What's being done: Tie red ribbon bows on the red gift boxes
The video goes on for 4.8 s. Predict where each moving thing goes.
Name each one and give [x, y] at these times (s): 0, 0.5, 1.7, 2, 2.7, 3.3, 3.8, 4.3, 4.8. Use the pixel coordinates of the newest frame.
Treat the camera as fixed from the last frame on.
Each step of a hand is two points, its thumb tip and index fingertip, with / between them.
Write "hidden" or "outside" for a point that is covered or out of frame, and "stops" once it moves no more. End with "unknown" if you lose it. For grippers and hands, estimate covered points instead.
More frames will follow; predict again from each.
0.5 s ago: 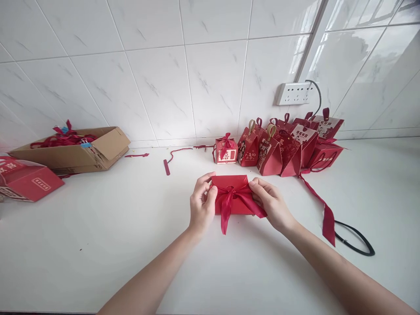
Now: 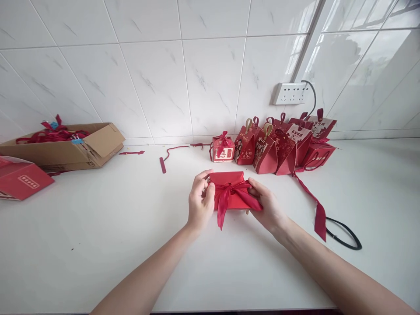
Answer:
red gift box with round gold emblem and ribbon bow: [229, 192] [227, 197] [220, 188] [219, 186] [224, 192] [225, 190] [226, 196] [228, 189] [230, 189]
left hand: [211, 183]/[206, 197] [219, 183]/[205, 170] [223, 185]/[204, 176] [221, 184]/[202, 176] [230, 193]/[209, 176] [211, 181]/[209, 187] [210, 179]/[207, 183] [210, 179]/[208, 186] [213, 178]/[211, 187]
right hand: [247, 178]/[250, 190] [242, 181]/[246, 195] [233, 207]/[250, 216] [230, 212]/[244, 220] [239, 183]/[249, 197] [241, 183]/[253, 197] [237, 196]/[250, 207] [243, 185]/[246, 203] [247, 183]/[257, 197]

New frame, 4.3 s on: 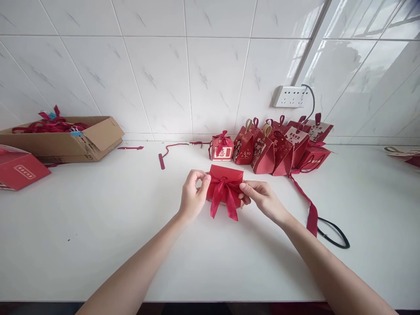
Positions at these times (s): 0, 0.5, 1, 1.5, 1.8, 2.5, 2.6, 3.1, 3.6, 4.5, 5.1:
left hand: [208, 176]/[207, 183] [211, 175]/[209, 184] [219, 181]/[216, 187] [218, 179]/[217, 173] [217, 180]/[211, 186] [212, 178]/[205, 186] [212, 179]/[206, 187] [213, 178]/[206, 188] [216, 181]/[205, 185] [218, 184]/[218, 190] [218, 187]/[211, 203]
right hand: [240, 182]/[242, 200] [244, 181]/[253, 195] [246, 184]/[255, 196] [242, 192]/[253, 206] [244, 188]/[251, 201] [242, 186]/[249, 199] [244, 184]/[250, 195] [247, 182]/[256, 191] [248, 183]/[259, 193] [245, 191]/[253, 203] [245, 194]/[251, 207]

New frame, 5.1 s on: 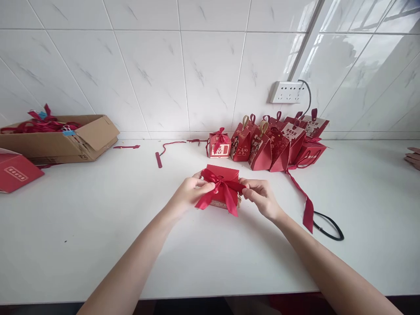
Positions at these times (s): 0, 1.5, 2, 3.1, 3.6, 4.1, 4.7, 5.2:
left hand: [216, 184]/[209, 201] [224, 197]/[210, 163] [215, 185]/[211, 175] [208, 176]/[202, 185] [206, 176]/[206, 182] [208, 177]/[204, 189] [208, 173]/[208, 185] [213, 176]/[210, 184]
right hand: [242, 191]/[249, 204] [245, 180]/[253, 195] [239, 179]/[254, 193] [242, 172]/[245, 185] [242, 171]/[240, 183] [241, 175]/[245, 185] [242, 172]/[238, 180] [238, 173]/[238, 182]

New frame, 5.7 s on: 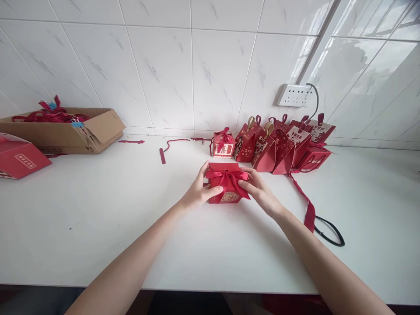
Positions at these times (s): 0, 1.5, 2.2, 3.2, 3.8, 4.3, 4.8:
red gift box with round gold emblem and ribbon bow: [224, 184] [224, 181] [223, 182] [225, 181] [215, 179] [212, 180] [216, 181]
right hand: [240, 177]/[239, 171] [239, 182]/[244, 163] [236, 181]/[237, 165] [230, 194]/[235, 165] [232, 195]/[238, 164] [223, 193]/[222, 208] [218, 200]/[221, 216]

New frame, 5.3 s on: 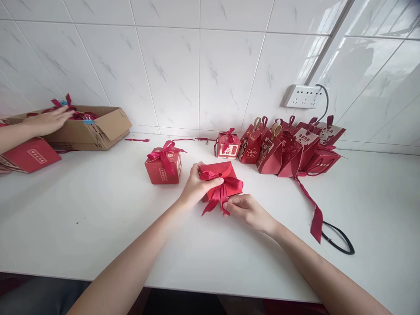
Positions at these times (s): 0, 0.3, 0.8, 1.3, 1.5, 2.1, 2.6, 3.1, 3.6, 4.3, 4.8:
red gift box with round gold emblem and ribbon bow: [219, 182] [219, 182] [219, 182] [223, 184] [225, 186] [224, 183] [229, 186] [227, 191] [227, 191] [239, 177] [240, 175]
left hand: [224, 178]/[208, 167] [223, 177]/[208, 167] [223, 178]/[208, 168] [227, 183]/[212, 167] [228, 186]/[215, 165] [220, 176]/[210, 179] [220, 174]/[214, 181] [215, 172]/[211, 184] [217, 172]/[214, 180] [208, 166]/[211, 171] [211, 173]/[215, 169]
right hand: [223, 203]/[226, 218] [225, 204]/[232, 217] [231, 214]/[230, 220] [239, 218]/[247, 228] [248, 191]/[254, 203] [244, 181]/[248, 195] [249, 176]/[256, 193] [246, 177]/[251, 189] [245, 200]/[245, 174] [262, 166]/[241, 175] [261, 167]/[243, 170]

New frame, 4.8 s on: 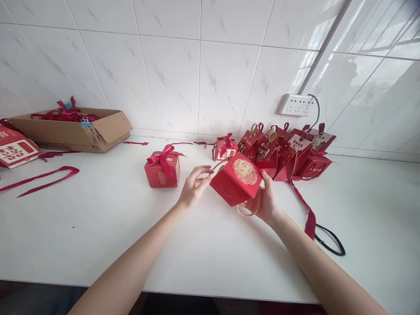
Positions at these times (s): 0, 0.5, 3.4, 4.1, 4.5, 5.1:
red gift box with round gold emblem and ribbon bow: [237, 179] [255, 208] hidden hidden hidden hidden
red gift box with white double-happiness label and ribbon bow: [163, 170] [163, 170] [216, 196] [215, 191] [214, 184] [217, 184]
left hand: [209, 176]/[213, 173] [204, 176]/[205, 175] [206, 173]/[216, 177] [205, 171]/[206, 177] [204, 170]/[207, 161] [215, 185]/[205, 161]
right hand: [257, 172]/[240, 174] [262, 241]/[292, 192] [369, 267]/[375, 255] [223, 199]/[226, 162] [222, 201]/[229, 164] [222, 206]/[230, 164]

